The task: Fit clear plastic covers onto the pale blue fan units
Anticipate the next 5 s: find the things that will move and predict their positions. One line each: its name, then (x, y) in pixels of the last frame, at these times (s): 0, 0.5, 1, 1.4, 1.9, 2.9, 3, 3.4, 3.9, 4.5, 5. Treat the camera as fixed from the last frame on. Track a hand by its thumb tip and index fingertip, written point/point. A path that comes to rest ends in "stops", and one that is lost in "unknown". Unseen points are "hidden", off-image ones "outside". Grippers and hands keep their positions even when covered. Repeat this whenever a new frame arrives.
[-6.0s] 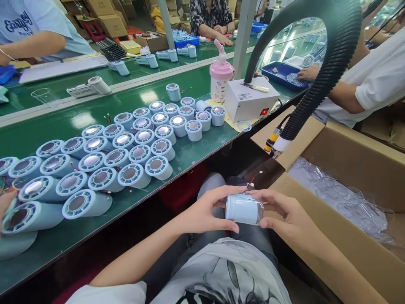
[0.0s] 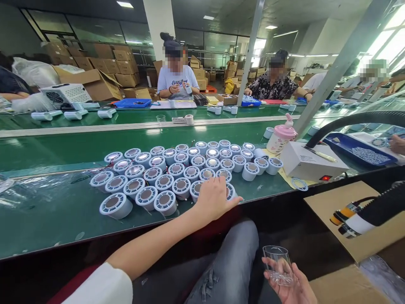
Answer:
pale blue fan unit: (228, 193) (242, 245) (250, 252) (255, 252) (257, 244) (276, 253) (281, 242) (329, 238) (322, 232) (326, 229) (299, 227)
clear plastic cover: (278, 265) (271, 246) (275, 261) (273, 257) (270, 248) (288, 253) (293, 247) (341, 249) (334, 242) (332, 240) hidden
left hand: (239, 198)/(226, 187) (246, 215)/(257, 238) (260, 262)/(263, 243) (258, 280)/(269, 238) (258, 254)/(264, 225) (272, 274)/(283, 230) (282, 256)/(285, 218) (344, 234)/(340, 221) (335, 234)/(331, 218) (346, 231)/(341, 218) unknown
right hand: (289, 262)/(281, 273) (271, 261)/(257, 233) (270, 269)/(268, 269) (274, 245)/(283, 263) (270, 266)/(265, 241) (295, 258)/(287, 242) (301, 250)/(294, 238) (354, 253)/(339, 248) (351, 246)/(332, 239) (351, 245)/(330, 236) unknown

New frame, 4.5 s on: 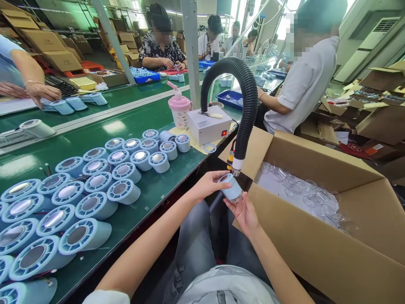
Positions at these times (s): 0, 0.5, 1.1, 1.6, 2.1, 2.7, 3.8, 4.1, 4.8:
pale blue fan unit: (231, 187) (224, 197) (215, 209) (217, 222) (192, 248) (183, 241) (179, 248) (178, 250) (179, 254)
clear plastic cover: (234, 195) outside (392, 288) (350, 270) (226, 245) (198, 235) (190, 245) (188, 246) (189, 251)
right hand: (244, 191)/(235, 190) outside outside (377, 291)/(350, 285) (235, 259)/(221, 241) (201, 229)/(205, 240) (204, 254)/(198, 229) (200, 249)/(199, 229) (197, 226)/(202, 240)

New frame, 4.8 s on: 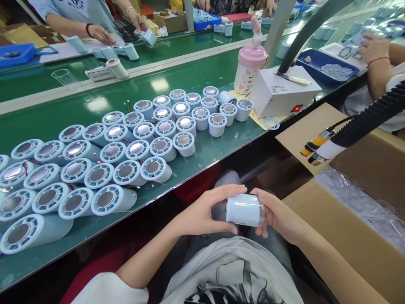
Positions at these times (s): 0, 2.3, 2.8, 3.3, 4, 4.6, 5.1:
pale blue fan unit: (243, 210) hidden (91, 89) stops
clear plastic cover: (253, 212) hidden (95, 93) stops
pale blue fan unit: (155, 170) (155, 170) (152, 176) (205, 207) (231, 202) (237, 200) (236, 201)
clear plastic cover: hidden hidden hidden (265, 209) (253, 213) (249, 202) (248, 202)

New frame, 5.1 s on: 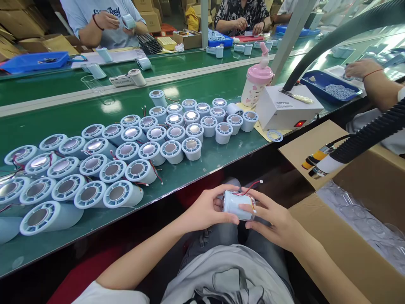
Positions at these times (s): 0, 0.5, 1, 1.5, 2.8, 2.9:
pale blue fan unit: (238, 206) (234, 211) (235, 214) (238, 218) (239, 220) (237, 215)
clear plastic cover: (249, 208) (245, 213) (244, 213) (247, 217) (248, 219) (246, 215)
left hand: (242, 225)/(241, 192) (235, 234)/(237, 193) (236, 240)/(241, 196) (236, 246)/(245, 197) (236, 245)/(247, 205) (237, 239)/(243, 200)
right hand: (248, 223)/(238, 209) (247, 230)/(243, 208) (248, 230)/(246, 209) (255, 223)/(249, 206) (251, 201)/(250, 241) (253, 200)/(246, 220)

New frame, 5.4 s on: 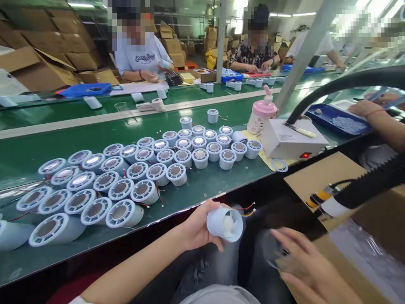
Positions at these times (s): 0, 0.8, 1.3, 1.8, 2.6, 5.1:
pale blue fan unit: (225, 224) (237, 240) (242, 240) (242, 249) (245, 251) hidden
clear plastic cover: (277, 251) (255, 250) (254, 245) (256, 253) (256, 255) hidden
left hand: (222, 205)/(232, 216) (246, 273)/(250, 232) (244, 262)/(247, 223) (240, 283)/(251, 226) (241, 286)/(253, 230) unknown
right hand: (280, 261)/(270, 233) (252, 243)/(256, 258) (256, 261)/(251, 238) (255, 273)/(255, 240) (261, 247)/(256, 237) unknown

